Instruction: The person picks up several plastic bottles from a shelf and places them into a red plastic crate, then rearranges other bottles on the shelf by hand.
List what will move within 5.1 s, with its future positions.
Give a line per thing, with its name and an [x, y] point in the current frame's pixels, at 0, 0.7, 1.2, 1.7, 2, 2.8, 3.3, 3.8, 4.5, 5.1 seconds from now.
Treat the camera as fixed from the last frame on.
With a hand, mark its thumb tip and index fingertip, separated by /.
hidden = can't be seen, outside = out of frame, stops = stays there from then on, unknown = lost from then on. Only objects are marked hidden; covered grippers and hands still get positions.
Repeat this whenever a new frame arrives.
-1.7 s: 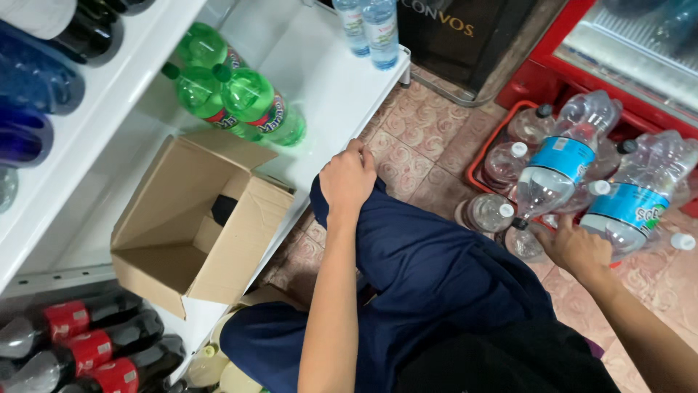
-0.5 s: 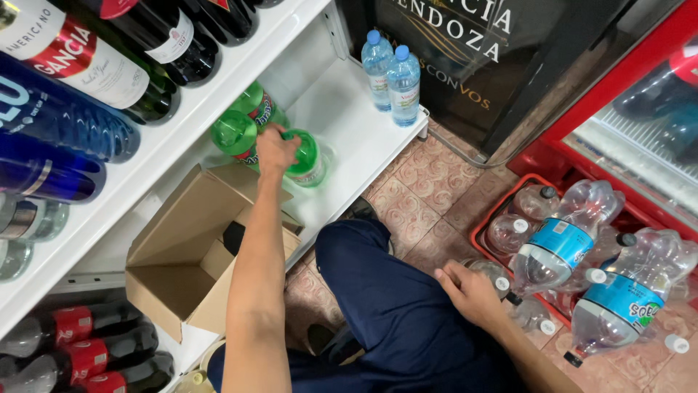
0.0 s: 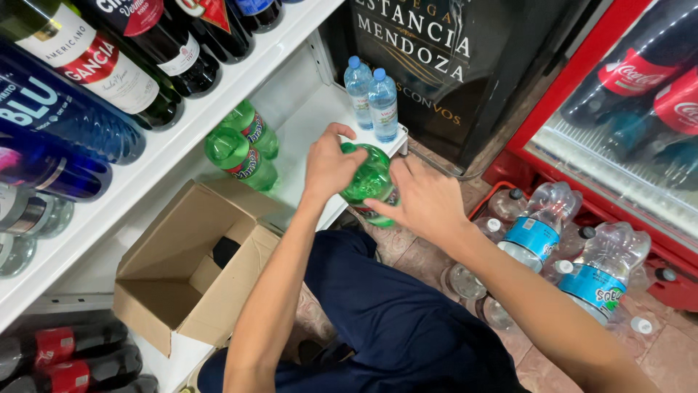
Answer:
green soda bottle: [370, 186] [503, 289] outside outside outside [564, 352] [559, 354] [559, 358] [559, 355] [551, 352]
left hand: [359, 157]/[353, 148] [506, 277]/[505, 224] [416, 240]/[414, 245] [409, 242]/[403, 247] [408, 243]/[402, 248] [401, 244]/[398, 244] [402, 244]/[399, 245] [403, 243]/[400, 246] [392, 245]/[392, 249] [397, 244]/[392, 247]
right hand: [374, 205]/[404, 193] [492, 258]/[500, 258] [682, 351]/outside outside outside [579, 364]/[596, 387] [568, 365]/[584, 388] [560, 371]/outside [557, 358]/[544, 352] [548, 360]/[534, 355]

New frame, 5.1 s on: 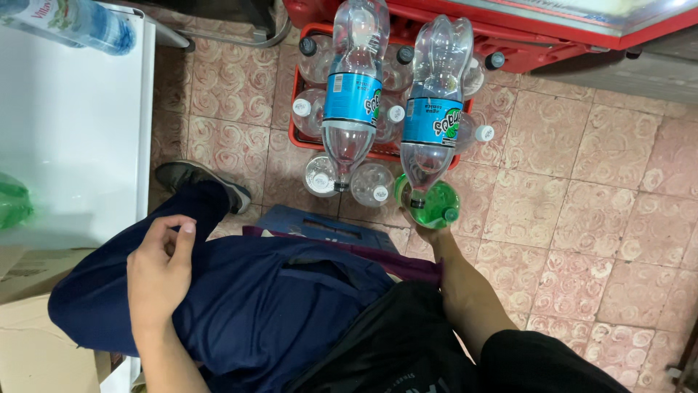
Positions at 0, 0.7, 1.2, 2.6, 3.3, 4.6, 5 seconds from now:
green soda bottle: [13, 203] [13, 203] [13, 203] outside [20, 178] [168, 174] [274, 206]
left hand: [190, 231]/[192, 233] [190, 229]/[195, 229] [190, 224]/[195, 222] outside outside outside outside
right hand: [434, 201]/[423, 202] [434, 193]/[423, 196] [462, 190]/[459, 194] [144, 298]/[171, 302] [148, 306]/[176, 304] outside [137, 339]/[125, 307]

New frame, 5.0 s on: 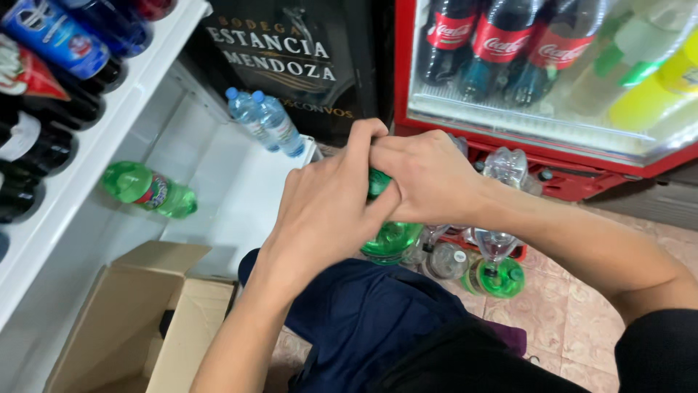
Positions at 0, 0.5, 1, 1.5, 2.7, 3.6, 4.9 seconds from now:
green soda bottle: [390, 229] [554, 210] [613, 240] [572, 260] [549, 270] [552, 275] [548, 278]
left hand: [386, 200]/[377, 148] [395, 231]/[396, 235] [386, 246]/[382, 248] [383, 249]/[378, 252] [384, 250]/[380, 252] [386, 251]/[382, 252] [389, 246]/[387, 245]
right hand: [375, 203]/[382, 180] [570, 187]/[643, 204] [659, 222]/outside [600, 258]/[625, 273] [557, 268]/[574, 284] [558, 271]/[575, 296] [491, 233]/[502, 237]

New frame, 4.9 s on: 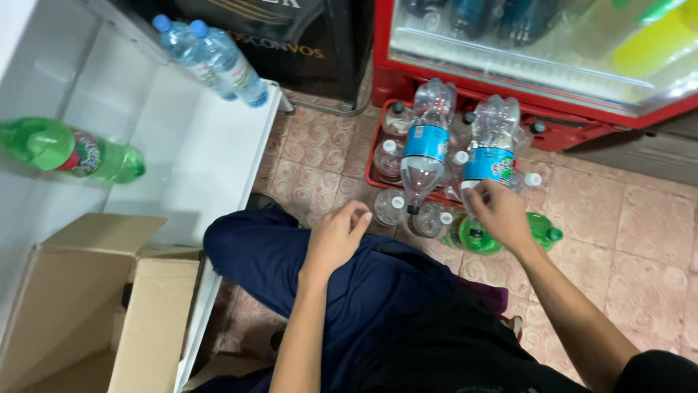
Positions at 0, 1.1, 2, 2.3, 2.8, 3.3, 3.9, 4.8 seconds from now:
green soda bottle: [74, 152] [66, 151] [106, 143] [139, 147] [177, 148] [194, 148] [261, 210] [380, 267]
left hand: [366, 221]/[364, 219] [20, 147]/outside [87, 139]/[76, 133] [105, 138]/[99, 134] [156, 130]/[146, 131] [185, 126]/[173, 128] [259, 137]/[210, 113] [345, 228]/[327, 181]
right hand: [474, 198]/[485, 202] [236, 248]/[258, 256] [239, 245]/[261, 253] [241, 244]/[260, 251] [243, 247]/[263, 255] [240, 246]/[263, 260] [254, 173]/[269, 117] [377, 206]/[413, 177]

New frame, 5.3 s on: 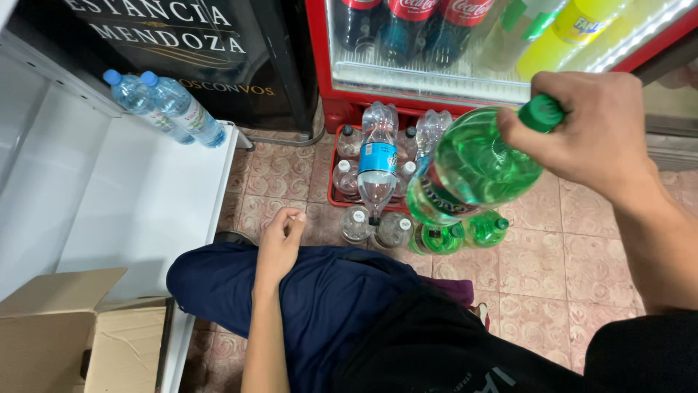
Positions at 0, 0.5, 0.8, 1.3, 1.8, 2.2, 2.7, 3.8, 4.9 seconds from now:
green soda bottle: [474, 166] [546, 154] [540, 161] [527, 171] [497, 179] [489, 186] [490, 189] [488, 185] hidden
left hand: [304, 224]/[305, 227] [308, 231]/[308, 234] [309, 233]/[309, 237] [310, 234]/[309, 238] [310, 236]/[309, 240] [312, 235]/[310, 240] [315, 236]/[313, 239] [315, 233]/[313, 233] [178, 342]/[189, 337]
right hand: [499, 124]/[558, 139] [591, 111]/[628, 133] [591, 124]/[618, 147] [562, 147]/[584, 165] [514, 164]/[528, 176] [503, 174]/[514, 184] [499, 178]/[510, 188] [489, 173]/[513, 184] [243, 294]/[270, 287]

